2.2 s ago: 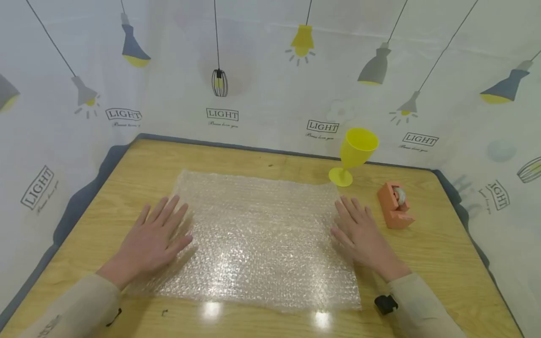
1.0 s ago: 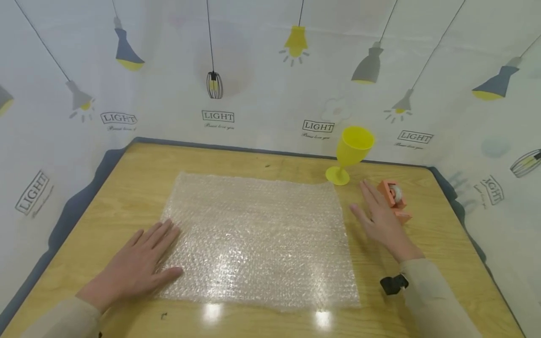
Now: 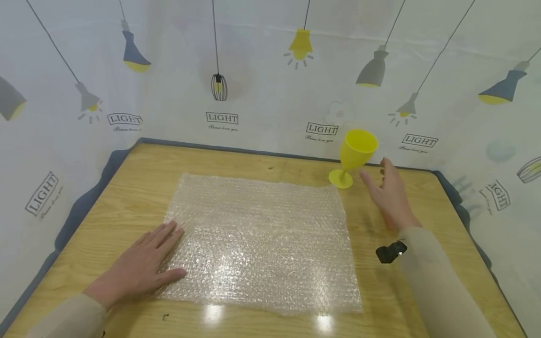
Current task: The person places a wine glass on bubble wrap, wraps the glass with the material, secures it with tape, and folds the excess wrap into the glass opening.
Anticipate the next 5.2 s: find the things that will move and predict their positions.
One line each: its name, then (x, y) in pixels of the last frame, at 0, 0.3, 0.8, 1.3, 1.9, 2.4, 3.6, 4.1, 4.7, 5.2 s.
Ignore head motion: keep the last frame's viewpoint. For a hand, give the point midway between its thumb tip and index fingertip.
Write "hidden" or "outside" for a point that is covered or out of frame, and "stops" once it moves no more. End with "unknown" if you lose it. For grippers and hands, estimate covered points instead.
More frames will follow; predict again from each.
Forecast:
yellow plastic wine glass: (354, 156) (354, 156) (354, 156) (354, 154) (356, 155) (355, 150) (349, 155) (345, 162) (337, 170) (328, 175)
right hand: (369, 164) (364, 157) (358, 151) (354, 150) (357, 150) (355, 146) (351, 151) (346, 158) (339, 166) (330, 170)

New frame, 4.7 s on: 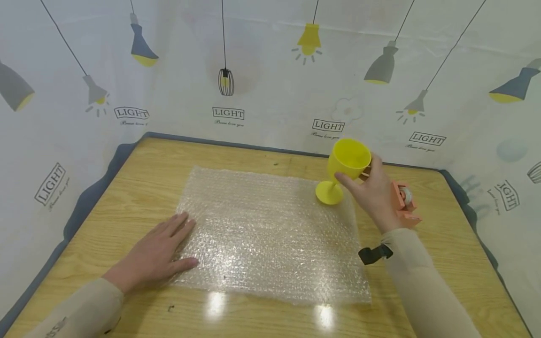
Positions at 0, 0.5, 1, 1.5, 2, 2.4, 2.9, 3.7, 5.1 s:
yellow plastic wine glass: (344, 167) (335, 172) (323, 177) (315, 180) (306, 185) (298, 188) (289, 193) (271, 203) (233, 223)
clear bubble wrap sheet: (268, 231) (271, 230) (277, 229) (290, 228) (297, 226) stops
left hand: (201, 236) (205, 234) (211, 233) (222, 232) (230, 229) (231, 231) (220, 238) unknown
right hand: (346, 163) (336, 167) (325, 171) (317, 177) (308, 181) (300, 184) (291, 189) (272, 198) (236, 217)

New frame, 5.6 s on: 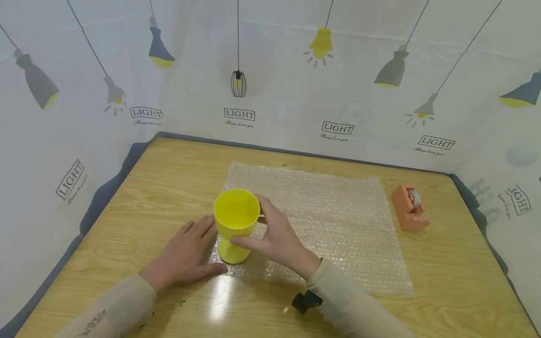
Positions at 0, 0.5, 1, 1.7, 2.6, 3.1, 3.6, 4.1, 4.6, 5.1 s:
yellow plastic wine glass: (236, 223) (237, 213) (240, 211) (239, 211) (237, 218) (237, 220) (237, 220) (237, 220) (241, 220) (244, 220)
right hand: (240, 215) (243, 202) (248, 191) (247, 193) (241, 202) (241, 203) (241, 203) (241, 203) (247, 205) (254, 202)

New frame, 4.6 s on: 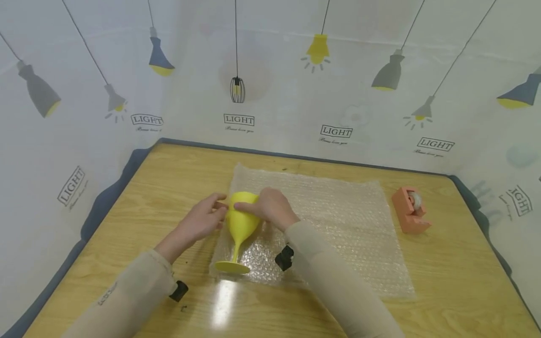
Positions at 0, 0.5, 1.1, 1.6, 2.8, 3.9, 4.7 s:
yellow plastic wine glass: (241, 224) (244, 224) (237, 225) (242, 225) (253, 226) (261, 227) (262, 227)
left hand: (229, 201) (229, 205) (226, 205) (232, 204) (248, 206) (263, 208) (267, 209)
right hand: (247, 209) (254, 206) (250, 209) (255, 210) (268, 213) (276, 214) (276, 213)

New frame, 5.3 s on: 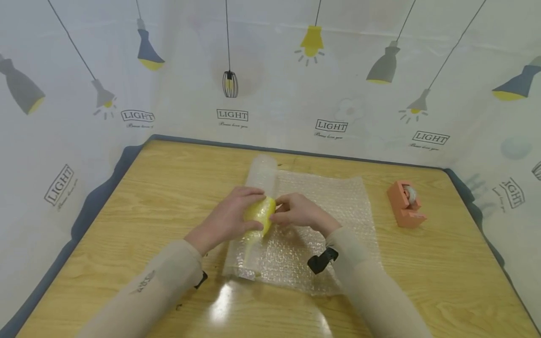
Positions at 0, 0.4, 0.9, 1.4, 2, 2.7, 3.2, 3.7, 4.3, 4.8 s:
yellow plastic wine glass: (258, 224) (260, 223) (261, 221) (259, 221) (257, 221) (263, 223) (266, 224) (269, 225) (273, 225) (274, 225)
left hand: (266, 209) (270, 210) (265, 205) (252, 204) (253, 204) (261, 206) (268, 208) (275, 209) (282, 211) (271, 204)
right hand: (270, 211) (271, 211) (270, 212) (269, 209) (267, 211) (277, 209) (284, 210) stops

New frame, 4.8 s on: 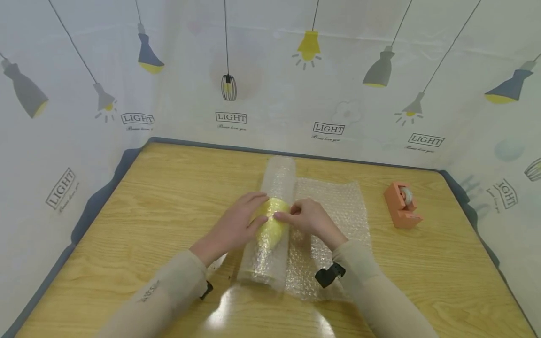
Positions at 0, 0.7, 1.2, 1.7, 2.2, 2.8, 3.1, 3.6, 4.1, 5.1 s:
yellow plastic wine glass: (272, 226) (276, 226) (275, 227) (278, 228) (280, 229) (282, 230) (283, 230) (287, 231) (291, 231) (294, 232)
clear bubble wrap sheet: (300, 233) (303, 233) (300, 234) (302, 236) (302, 236) (304, 237) (305, 237) (306, 238) (309, 238) (311, 239)
left hand: (269, 206) (268, 210) (269, 211) (277, 213) (279, 213) (283, 213) (286, 215) (292, 217) (299, 218) (295, 213)
right hand: (282, 215) (288, 215) (286, 217) (291, 222) (295, 225) (294, 226) (295, 228) (299, 231) (305, 224) (306, 224)

